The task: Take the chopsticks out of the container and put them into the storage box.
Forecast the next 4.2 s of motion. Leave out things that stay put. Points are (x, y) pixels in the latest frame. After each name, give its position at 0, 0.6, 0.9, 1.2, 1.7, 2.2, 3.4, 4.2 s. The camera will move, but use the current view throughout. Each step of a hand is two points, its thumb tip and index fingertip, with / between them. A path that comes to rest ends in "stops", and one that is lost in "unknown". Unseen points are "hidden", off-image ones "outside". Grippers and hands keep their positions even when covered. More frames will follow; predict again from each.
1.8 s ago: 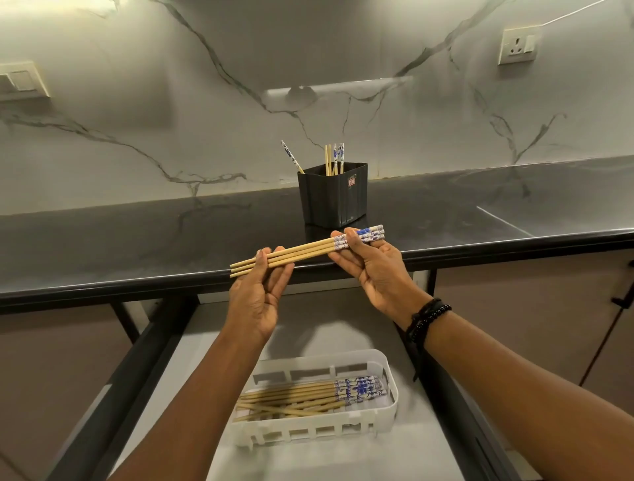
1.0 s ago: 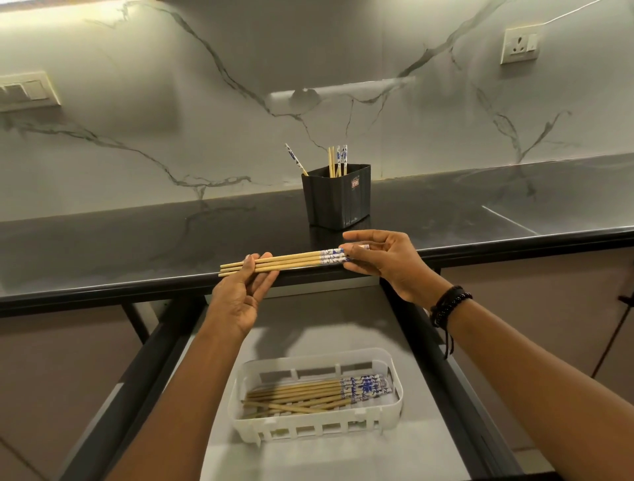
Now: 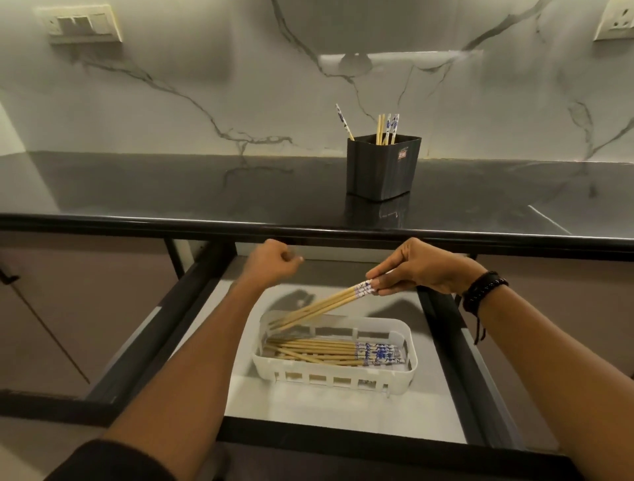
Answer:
bunch of wooden chopsticks with blue-white ends: (332, 303) (337, 343) (333, 352) (330, 352) hidden hidden hidden hidden
bunch of wooden chopsticks with blue-white ends: (384, 134) (384, 134) (384, 134) (384, 134) (384, 134) (384, 134) (376, 124) (356, 99)
left hand: (301, 258)/(295, 268) (320, 308)/(316, 310) (320, 308)/(316, 311) (321, 307)/(319, 310) (330, 240)/(324, 249) (311, 217)/(312, 226) (311, 213)/(312, 218) (312, 207)/(314, 219)
right hand: (379, 283)/(370, 281) (372, 332)/(365, 332) (376, 347)/(366, 345) (374, 347)/(367, 346) (363, 247)/(368, 251) (394, 137)/(397, 134) (368, 133)/(375, 136) (348, 105)/(347, 100)

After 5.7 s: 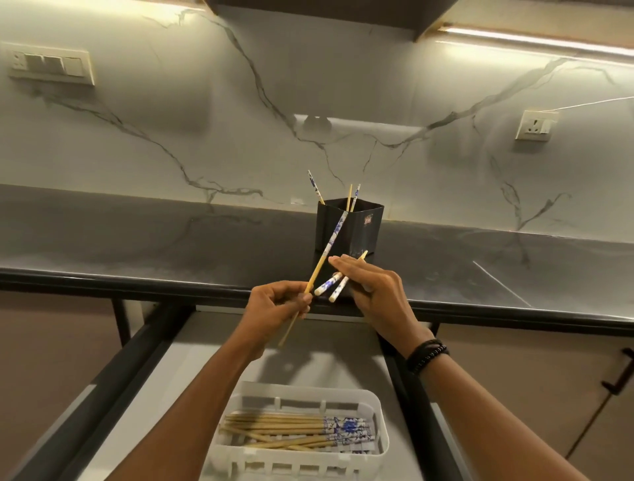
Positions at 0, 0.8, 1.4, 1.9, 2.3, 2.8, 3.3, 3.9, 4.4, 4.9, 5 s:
bunch of wooden chopsticks with blue-white ends: (327, 270) (352, 266) (321, 280) (298, 274) (288, 279) (284, 280) stops
left hand: (309, 298)/(312, 289) (316, 291)/(314, 276) (298, 273)/(309, 267) (274, 266)/(284, 263) (282, 269)/(293, 267) (284, 270)/(289, 269) (280, 270)/(288, 269) (277, 268)/(286, 267) (271, 268)/(277, 265) (264, 268)/(272, 265) (266, 268)/(274, 266)
right hand: (345, 281)/(336, 254) (353, 259)/(348, 252) (339, 275)/(331, 271) (389, 257)/(348, 256) (363, 267)/(335, 264) (354, 276)/(348, 273) (358, 272)/(345, 266) (351, 274)/(338, 272) (350, 283)/(342, 276) (355, 275)/(341, 267) (351, 278)/(339, 274)

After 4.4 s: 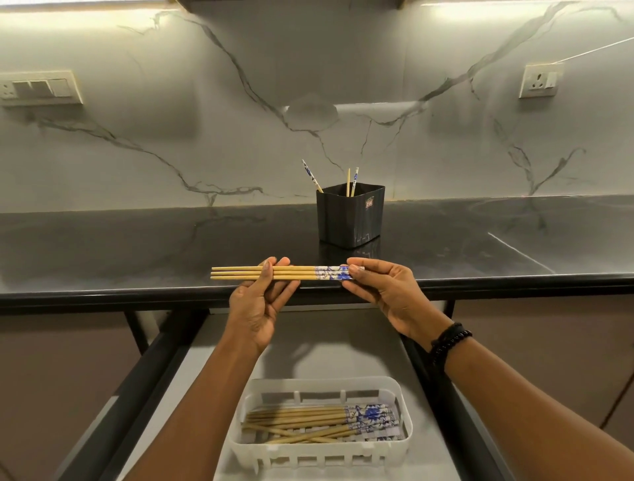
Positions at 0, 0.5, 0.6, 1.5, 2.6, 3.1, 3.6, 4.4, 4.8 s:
bunch of wooden chopsticks with blue-white ends: (287, 273) (284, 271) (284, 273) (294, 281) (307, 382) (321, 413) (317, 430) hidden hidden
left hand: (272, 264)/(279, 260) (265, 265)/(273, 261) (267, 265)/(275, 261) (269, 269)/(274, 266) (272, 289)/(272, 287) (285, 294)/(286, 293) (294, 297)/(294, 295) (284, 272)/(284, 272) (280, 270)/(279, 263)
right hand: (354, 270)/(346, 264) (357, 261)/(343, 255) (354, 265)/(342, 262) (347, 288)/(339, 281) (350, 351)/(343, 351) (365, 388)/(352, 388) (355, 373)/(346, 375) (346, 186)/(343, 185) (355, 184)/(354, 184)

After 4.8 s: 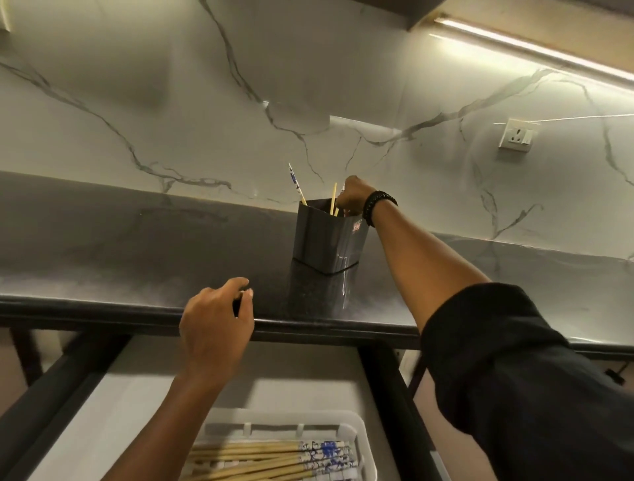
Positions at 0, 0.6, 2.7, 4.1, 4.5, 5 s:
bunch of wooden chopsticks with blue-white ends: (334, 203) (304, 192) (281, 330) (300, 294) (284, 291) (264, 297)
left hand: (247, 295)/(246, 284) (246, 289)/(253, 279) (266, 292)/(273, 304) (266, 292)/(279, 285) (249, 286)/(257, 283) (254, 289)/(260, 283)
right hand: (343, 202)/(344, 203) (293, 184)/(313, 202) (280, 351)/(269, 317) (353, 284)/(324, 282) (383, 274)/(342, 267) (356, 285)/(339, 280)

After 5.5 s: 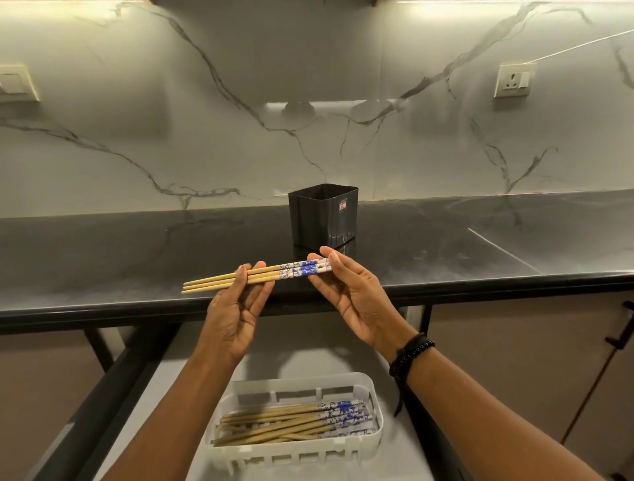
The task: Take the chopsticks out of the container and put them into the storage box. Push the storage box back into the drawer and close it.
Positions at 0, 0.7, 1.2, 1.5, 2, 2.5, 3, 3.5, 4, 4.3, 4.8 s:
bunch of wooden chopsticks with blue-white ends: (260, 276) (259, 280) (258, 274) (256, 275) (262, 281) (273, 281) (286, 385) (292, 436) hidden hidden hidden
kitchen drawer with white base and dark sides: (282, 405) (282, 405) (282, 405) (282, 405) (282, 405) (282, 405) (282, 405) (282, 405) outside outside (263, 385)
left hand: (246, 270)/(252, 265) (249, 272)/(255, 268) (250, 268)/(256, 263) (247, 268)/(253, 262) (254, 273)/(258, 268) (222, 271)/(229, 267) (217, 298)/(221, 300) (284, 365)/(277, 361) outside/(312, 438) outside/(315, 371) (293, 376)/(294, 276)
right hand: (331, 258)/(318, 251) (313, 282)/(312, 265) (323, 273)/(316, 268) (331, 266)/(318, 260) (318, 286)/(312, 274) (334, 284)/(326, 274) (346, 355)/(337, 351) (335, 391)/(331, 390) outside outside (311, 371)/(314, 288)

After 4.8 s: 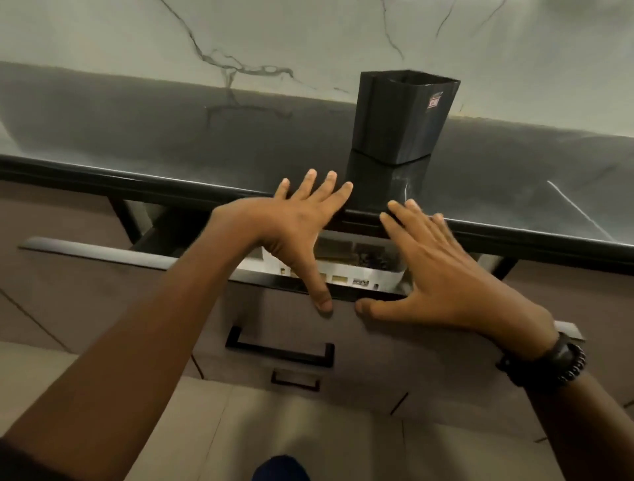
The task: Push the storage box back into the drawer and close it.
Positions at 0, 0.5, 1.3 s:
kitchen drawer with white base and dark sides: (292, 303) (329, 255) (319, 176)
left hand: (331, 304)/(351, 184) (318, 238)/(335, 182) (385, 59)/(371, 87)
right hand: (355, 305)/(377, 205) (376, 229)/(388, 197) (455, 71)/(471, 83)

